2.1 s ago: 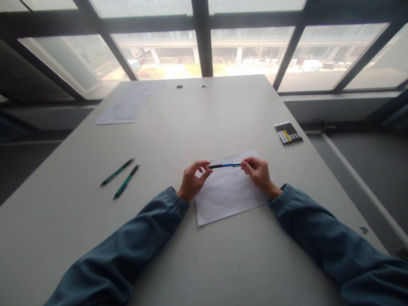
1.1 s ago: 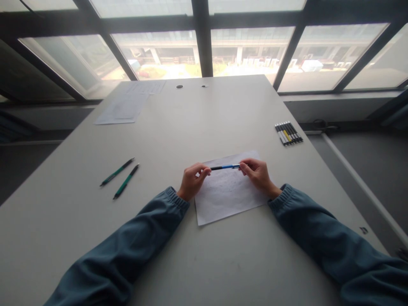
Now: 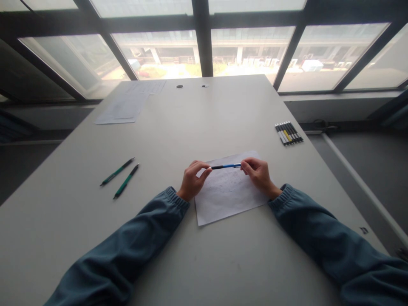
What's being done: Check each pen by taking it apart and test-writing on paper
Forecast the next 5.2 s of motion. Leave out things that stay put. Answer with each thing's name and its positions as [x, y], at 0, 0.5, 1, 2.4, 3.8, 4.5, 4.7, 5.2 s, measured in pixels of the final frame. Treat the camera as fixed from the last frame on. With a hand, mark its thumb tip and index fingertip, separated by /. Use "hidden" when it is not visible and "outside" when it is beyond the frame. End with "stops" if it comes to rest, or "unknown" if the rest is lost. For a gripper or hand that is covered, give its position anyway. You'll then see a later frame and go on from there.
blue pen with black grip: [226, 167] [226, 167] [226, 167] [227, 167] [239, 168] [259, 150] [247, 155] [230, 166]
thin ink refill: hidden hidden hidden hidden [218, 175] [223, 174] [226, 176] [227, 179]
left hand: [212, 170]/[210, 171] [211, 169]/[210, 178] [208, 168]/[210, 171] [206, 166]/[204, 179] [210, 175]/[215, 170] [214, 177]/[213, 178] [216, 179]/[216, 180] [217, 179]/[217, 180]
right hand: [242, 163]/[241, 167] [241, 164]/[241, 168] [242, 163]/[241, 167] [242, 164]/[242, 167] [249, 162]/[251, 167] [272, 146]/[272, 152] [260, 152]/[259, 156] [241, 163]/[240, 162]

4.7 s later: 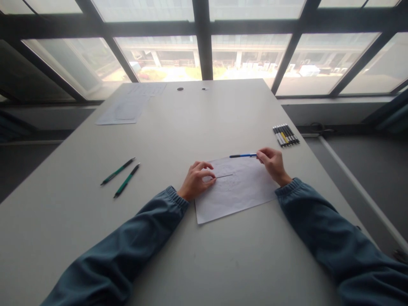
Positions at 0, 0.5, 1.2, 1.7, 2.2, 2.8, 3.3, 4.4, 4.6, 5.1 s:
blue pen with black grip: [245, 156] [229, 167] stops
thin ink refill: [224, 176] [226, 179] [229, 176] [231, 177] [230, 176] [230, 177] [227, 171] [225, 177] [225, 177] [229, 166]
left hand: [215, 179]/[215, 179] [217, 179]/[216, 180] [215, 179]/[215, 178] [213, 176]/[213, 176] [215, 182]/[214, 181] [215, 181]/[214, 181] [213, 174]/[214, 174] [217, 177]/[217, 176] [218, 179]/[218, 174] [206, 170]/[211, 169]
right hand: [258, 153]/[257, 156] [240, 163]/[239, 162] [240, 173]/[241, 176] [248, 161]/[246, 165] [238, 177]/[239, 177] [238, 178]/[240, 181] [239, 171]/[239, 174] [232, 178]/[231, 180] [232, 178]/[231, 180] [238, 170]/[236, 173]

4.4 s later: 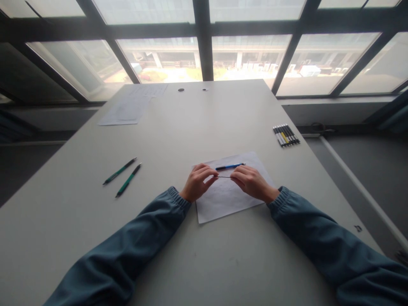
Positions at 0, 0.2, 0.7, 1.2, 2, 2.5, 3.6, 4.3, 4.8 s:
blue pen with black grip: [230, 167] [230, 167] [230, 167] [230, 167] [230, 167] [230, 167] [234, 166] [243, 159] [236, 164]
thin ink refill: [226, 177] [225, 177] [229, 167] [229, 168] [225, 173] [225, 175] [216, 169] [216, 162] [217, 167]
left hand: [218, 177]/[217, 176] [219, 179]/[218, 174] [207, 170]/[211, 169] [210, 172]/[212, 172] [216, 175]/[217, 173] [218, 178]/[219, 177] [211, 171]/[211, 171] [207, 167]/[207, 168] [211, 169]/[211, 170]
right hand: [233, 178]/[232, 180] [233, 178]/[232, 180] [238, 170]/[236, 173] [238, 170]/[236, 173] [235, 174]/[233, 177] [233, 176]/[231, 179] [239, 168]/[236, 167] [247, 161]/[244, 160] [242, 164]/[239, 164]

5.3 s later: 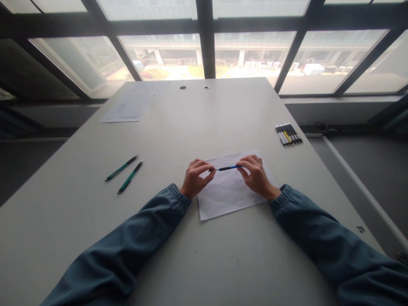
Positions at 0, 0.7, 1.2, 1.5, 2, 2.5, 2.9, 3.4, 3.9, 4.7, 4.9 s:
left hand: [215, 171]/[215, 172] [217, 172]/[215, 170] [218, 175]/[217, 171] [218, 174]/[216, 171] [219, 175]/[214, 162] [213, 168]/[210, 176] [215, 171]/[213, 173] [216, 172]/[215, 171] [212, 168]/[211, 173] [218, 173]/[216, 167] [215, 171]/[213, 159]

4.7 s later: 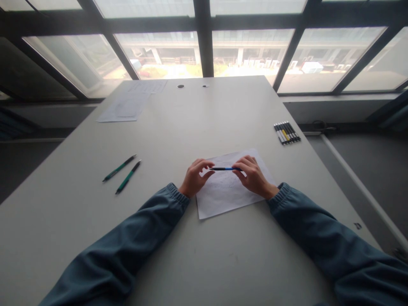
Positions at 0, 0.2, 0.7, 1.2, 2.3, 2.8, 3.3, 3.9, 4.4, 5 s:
blue pen with black grip: [227, 169] [227, 167] [227, 169] [228, 169] [227, 168] [227, 168] [228, 169] [229, 167] [250, 162] [260, 164]
left hand: [216, 172]/[214, 166] [213, 170]/[211, 158] [212, 167]/[210, 176] [216, 172]/[214, 170] [214, 169]/[210, 175] [217, 172]/[214, 166] [215, 170]/[213, 173] [213, 169]/[213, 170] [213, 171]/[215, 175] [208, 165]/[212, 162]
right hand: [234, 170]/[233, 170] [234, 170]/[233, 170] [234, 171]/[232, 170] [234, 170]/[233, 170] [234, 170]/[232, 170] [234, 170]/[233, 169] [233, 170]/[232, 169] [236, 169]/[236, 165] [264, 145]/[255, 156] [268, 144]/[252, 151]

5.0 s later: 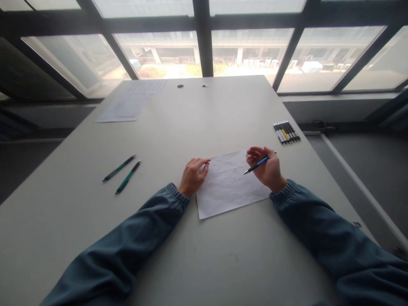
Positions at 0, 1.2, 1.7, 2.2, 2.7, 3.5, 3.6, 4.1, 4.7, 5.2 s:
blue pen with black grip: [259, 164] [253, 165] [248, 169] [229, 165] [227, 164] [258, 146] [267, 143] [273, 139] [274, 134] [276, 134]
left hand: [208, 165]/[211, 162] [211, 170]/[214, 165] [216, 171]/[217, 162] [214, 170]/[213, 169] [211, 167]/[211, 165] [206, 164]/[209, 163] [205, 164]/[209, 164] [206, 165]/[210, 166] [206, 167]/[210, 168] [208, 169]/[211, 169]
right hand: [267, 143]/[252, 151] [240, 163]/[243, 167] [235, 168]/[236, 169] [250, 157]/[240, 162] [244, 160]/[242, 163] [269, 155]/[269, 157] [276, 152]/[276, 154] [282, 148]/[281, 151] [281, 145]/[281, 147] [281, 144]/[281, 147]

